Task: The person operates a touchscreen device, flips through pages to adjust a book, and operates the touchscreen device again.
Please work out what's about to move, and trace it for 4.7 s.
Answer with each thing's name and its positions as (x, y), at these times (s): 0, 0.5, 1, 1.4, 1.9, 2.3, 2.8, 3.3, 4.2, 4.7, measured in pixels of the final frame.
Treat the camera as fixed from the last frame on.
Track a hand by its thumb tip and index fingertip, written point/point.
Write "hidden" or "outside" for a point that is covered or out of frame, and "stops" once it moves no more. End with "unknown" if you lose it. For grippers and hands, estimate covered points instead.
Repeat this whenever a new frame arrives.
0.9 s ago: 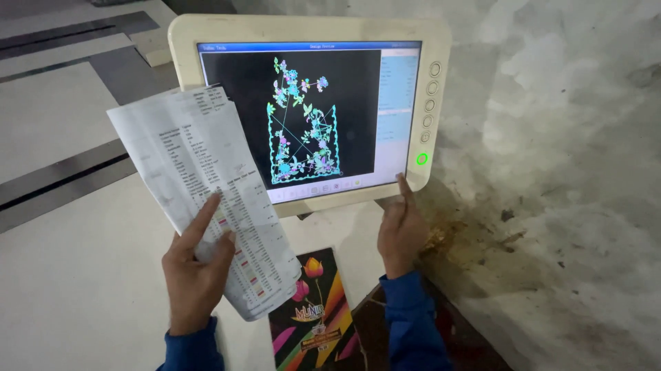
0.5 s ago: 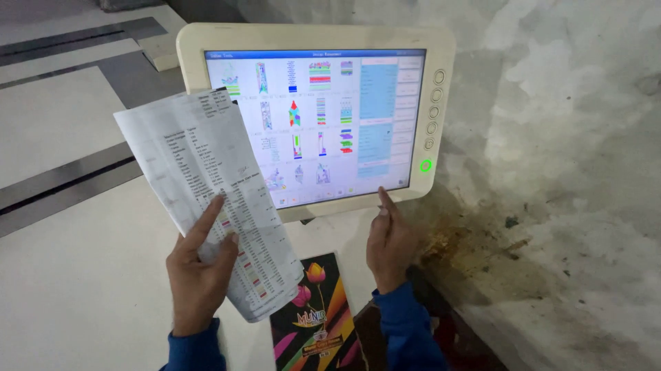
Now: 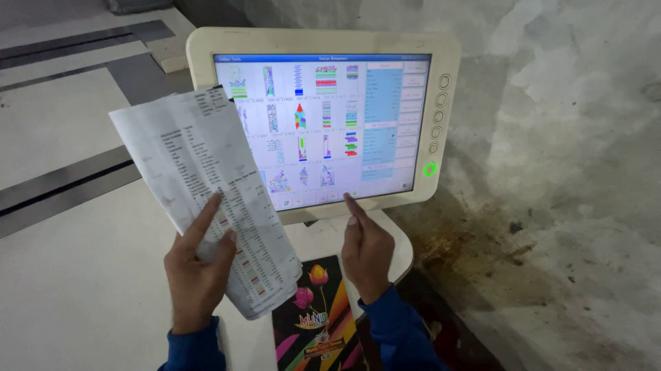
folded printed paper sheets: (211, 194) (190, 198) (188, 199) (195, 199) (198, 196) (201, 194) (227, 191) (213, 191) stops
left hand: (232, 235)/(220, 201) (219, 239)/(204, 204) (216, 240)/(203, 207) (222, 240)/(208, 206) (224, 238)/(210, 204) (227, 235)/(213, 202) (247, 233)/(237, 198) (237, 233)/(223, 199) stops
right hand: (355, 219)/(350, 197) (300, 226)/(298, 203) (287, 227)/(286, 204) (299, 239)/(300, 225) (387, 210)/(392, 193) (402, 202)/(407, 187) (397, 176)/(394, 162) (341, 213)/(341, 195) (401, 147)/(404, 124) (345, 187)/(346, 164)

